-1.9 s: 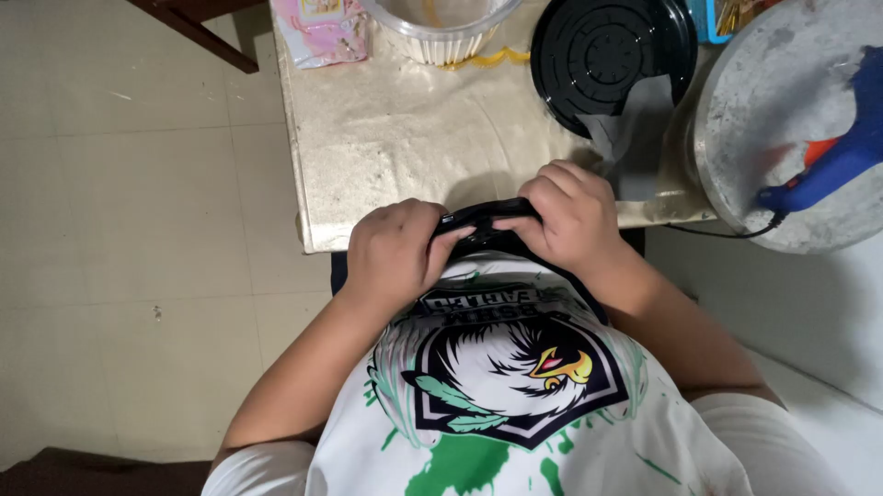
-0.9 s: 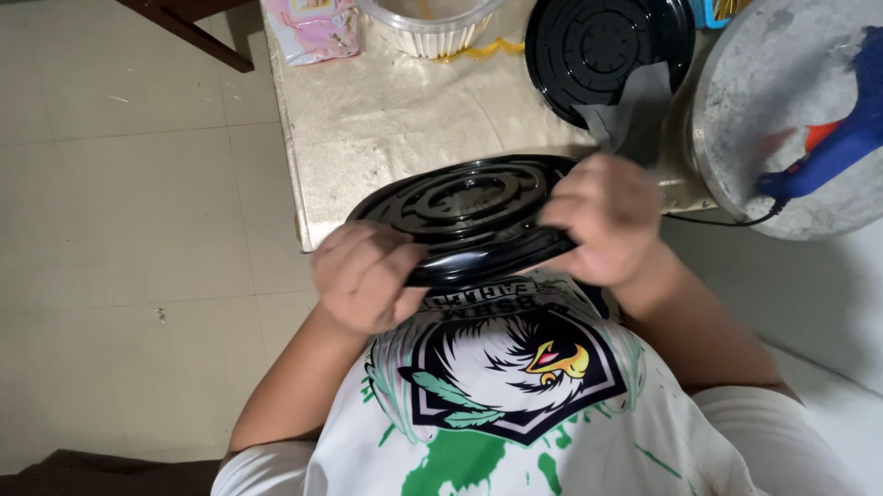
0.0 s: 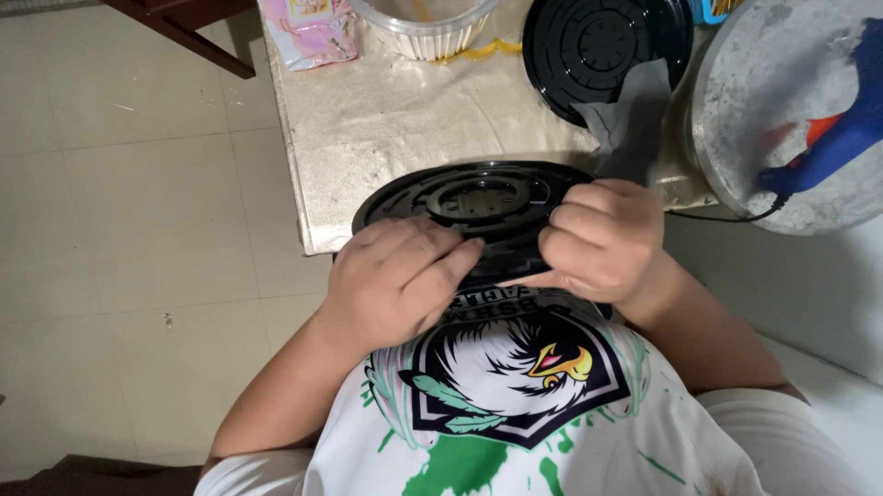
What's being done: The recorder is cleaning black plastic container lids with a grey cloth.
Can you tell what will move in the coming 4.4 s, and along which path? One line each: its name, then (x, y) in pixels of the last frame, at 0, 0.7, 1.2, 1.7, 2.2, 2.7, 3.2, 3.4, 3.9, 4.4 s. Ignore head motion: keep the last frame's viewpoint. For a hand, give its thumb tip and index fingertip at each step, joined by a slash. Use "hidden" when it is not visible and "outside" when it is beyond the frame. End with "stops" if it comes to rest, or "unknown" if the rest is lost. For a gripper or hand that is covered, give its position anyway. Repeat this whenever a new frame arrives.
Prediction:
black round plastic lid: (480, 218) (481, 245) (482, 241) (491, 232) (496, 242) (488, 233) (500, 235) (491, 237) (507, 227) (493, 229)
left hand: (459, 271)/(471, 247) (404, 285)/(394, 252) (385, 254)/(377, 234) (446, 246)/(445, 222) (407, 246)/(405, 235) (387, 237)/(385, 231) (393, 249)/(397, 228) (390, 245)/(393, 227) (393, 252)/(403, 225) (441, 254)/(459, 220)
right hand: (507, 278)/(551, 243) (543, 238)/(593, 224) (527, 264)/(586, 224) (513, 260)/(581, 221) (551, 254)/(594, 216) (535, 236)/(606, 214) (537, 238)/(604, 204) (538, 252)/(599, 211) (537, 237)/(604, 187) (509, 247)/(574, 211)

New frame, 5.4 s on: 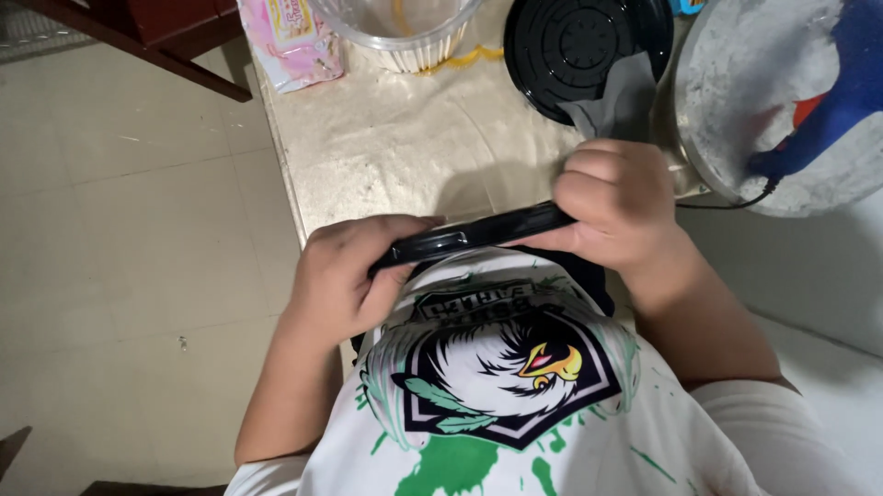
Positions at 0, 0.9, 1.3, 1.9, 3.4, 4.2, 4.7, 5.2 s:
black round plastic lid: (476, 234) (483, 225) (487, 232) (491, 227) (484, 211) (455, 193) (459, 211) (467, 217)
left hand: (408, 257)/(423, 229) (430, 257)/(448, 224) (446, 255)/(475, 217) (420, 256)/(444, 220) (397, 230)/(402, 211) (332, 185)/(330, 169) (372, 220)/(379, 199) (380, 227)/(401, 202)
right hand: (507, 248)/(588, 211) (492, 239)/(551, 190) (482, 251)/(533, 208) (507, 236)/(555, 191) (534, 214)/(610, 167) (556, 159)/(586, 146) (518, 210)/(565, 169) (526, 199)/(550, 166)

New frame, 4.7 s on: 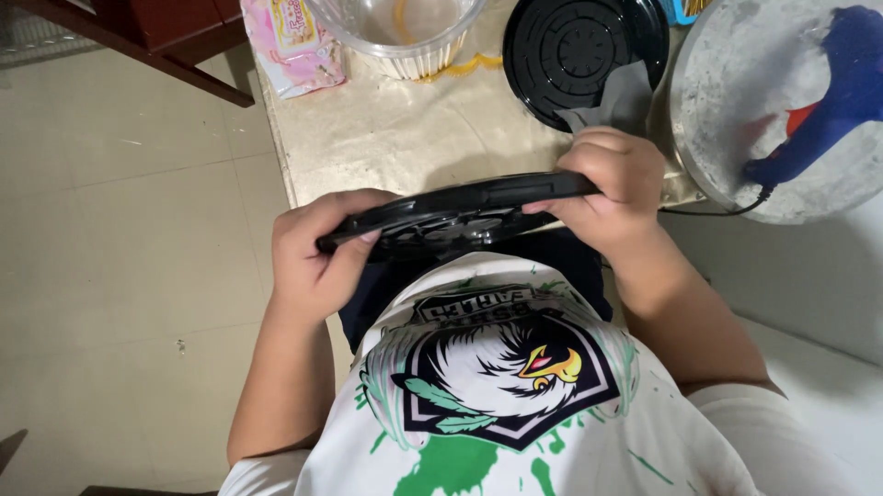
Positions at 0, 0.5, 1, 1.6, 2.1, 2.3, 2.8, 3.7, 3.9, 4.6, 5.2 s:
black round plastic lid: (459, 216) (467, 221) (470, 218) (472, 218) (472, 211) (473, 223) (500, 174) (472, 145) (476, 141) (473, 143) (503, 133)
left hand: (373, 224)/(380, 203) (382, 231)/(402, 207) (387, 239)/(404, 214) (411, 222)/(415, 196) (398, 212)/(399, 190) (399, 236)/(404, 210) (391, 220)/(393, 202) (399, 218)/(388, 182) (401, 214)/(389, 177) (401, 212)/(397, 181) (393, 207)/(385, 161)
right hand: (518, 216)/(563, 176) (525, 204)/(549, 172) (516, 215)/(543, 175) (524, 185)/(545, 158) (549, 189)/(566, 170) (555, 212)/(570, 180) (626, 156)/(609, 132) (549, 189)/(536, 148) (555, 182)/(547, 141) (550, 182)/(545, 149) (638, 147)/(630, 124)

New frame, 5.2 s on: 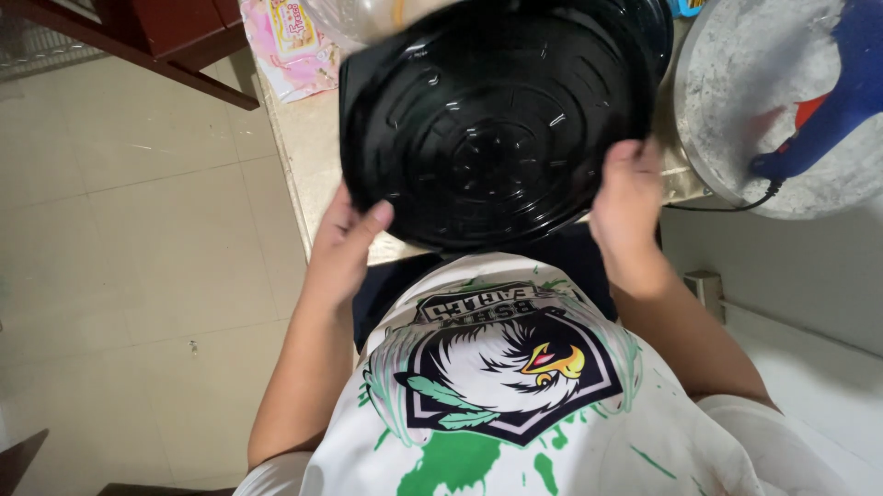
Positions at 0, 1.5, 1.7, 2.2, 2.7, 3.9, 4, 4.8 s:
black round plastic lid: (494, 131) (452, 156) (427, 137) (366, 162) (360, 171) (470, 214) (473, 214) (456, 203)
grey cloth: (630, 118) (630, 118) (630, 118) (621, 146) (589, 167) stops
left hand: (385, 208)/(377, 162) (309, 195)/(315, 170) (299, 189)/(311, 168) (283, 189)/(283, 174) (311, 195)/(297, 165) (476, 231)/(467, 181) (482, 230)/(469, 178) (429, 219)/(435, 181)
right hand: (631, 141)/(624, 117) (602, 152)/(576, 146) (554, 164)/(534, 173) (578, 167)/(572, 131) (563, 165)/(576, 128) (489, 226)/(479, 190) (487, 225)/(482, 190) (490, 203)/(481, 193)

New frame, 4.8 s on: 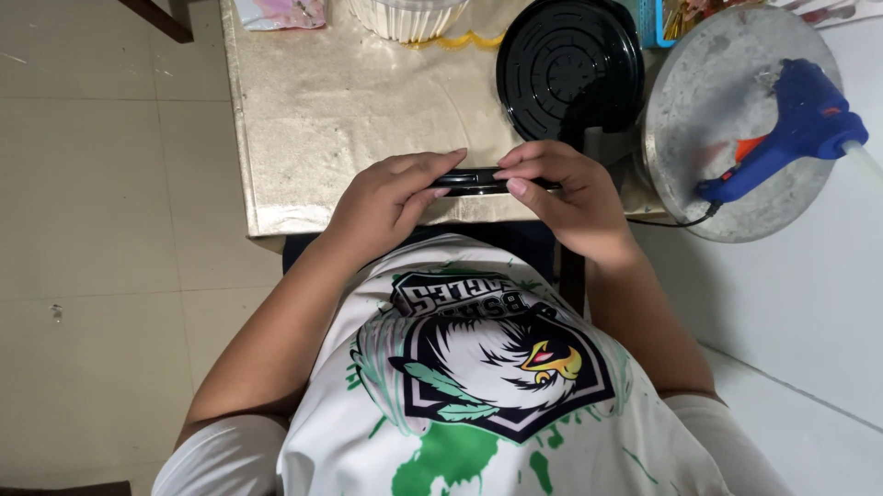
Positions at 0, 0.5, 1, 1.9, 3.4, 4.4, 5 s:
black round plastic lid: (476, 180) (477, 195) (473, 200) (487, 207) (404, 163) (250, 95) (420, 150)
black round plastic lid: (568, 73) (568, 73) (568, 73) (568, 73) (573, 67) (548, 74) (445, 22)
left hand: (444, 193)/(463, 154) (444, 205)/(469, 169) (490, 226)/(491, 209) (487, 233)/(483, 218) (346, 160)/(343, 160) (125, 122)/(141, 98) (302, 125)/(328, 126)
right hand: (510, 187)/(502, 176) (517, 196)/(515, 202) (500, 208)/(499, 201) (503, 220)/(505, 207) (534, 147)/(550, 124) (555, 198)/(545, 192) (490, 219)/(489, 201)

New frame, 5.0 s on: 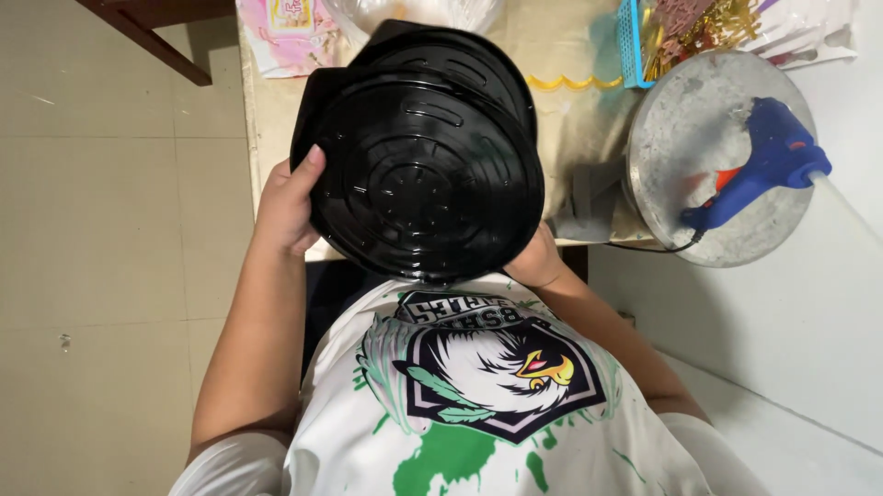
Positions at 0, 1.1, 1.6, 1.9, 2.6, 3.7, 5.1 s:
black round plastic lid: (421, 176) (464, 204) (466, 209) (470, 214) (481, 238) stops
black round plastic lid: (444, 66) (473, 141) (476, 153) (474, 168) (483, 224) (485, 226) (488, 220)
left hand: (314, 150)/(337, 152) (395, 196)/(375, 178) (401, 205)/(369, 199) (407, 213)/(375, 192) (463, 245)/(479, 202) (462, 248)/(482, 209) (459, 234)/(460, 210)
right hand: (485, 241)/(485, 225) (571, 183)/(567, 148) (567, 208)/(566, 161) (564, 201)/(573, 173) (492, 234)/(494, 210) (477, 248)/(496, 217) (488, 235)/(493, 207)

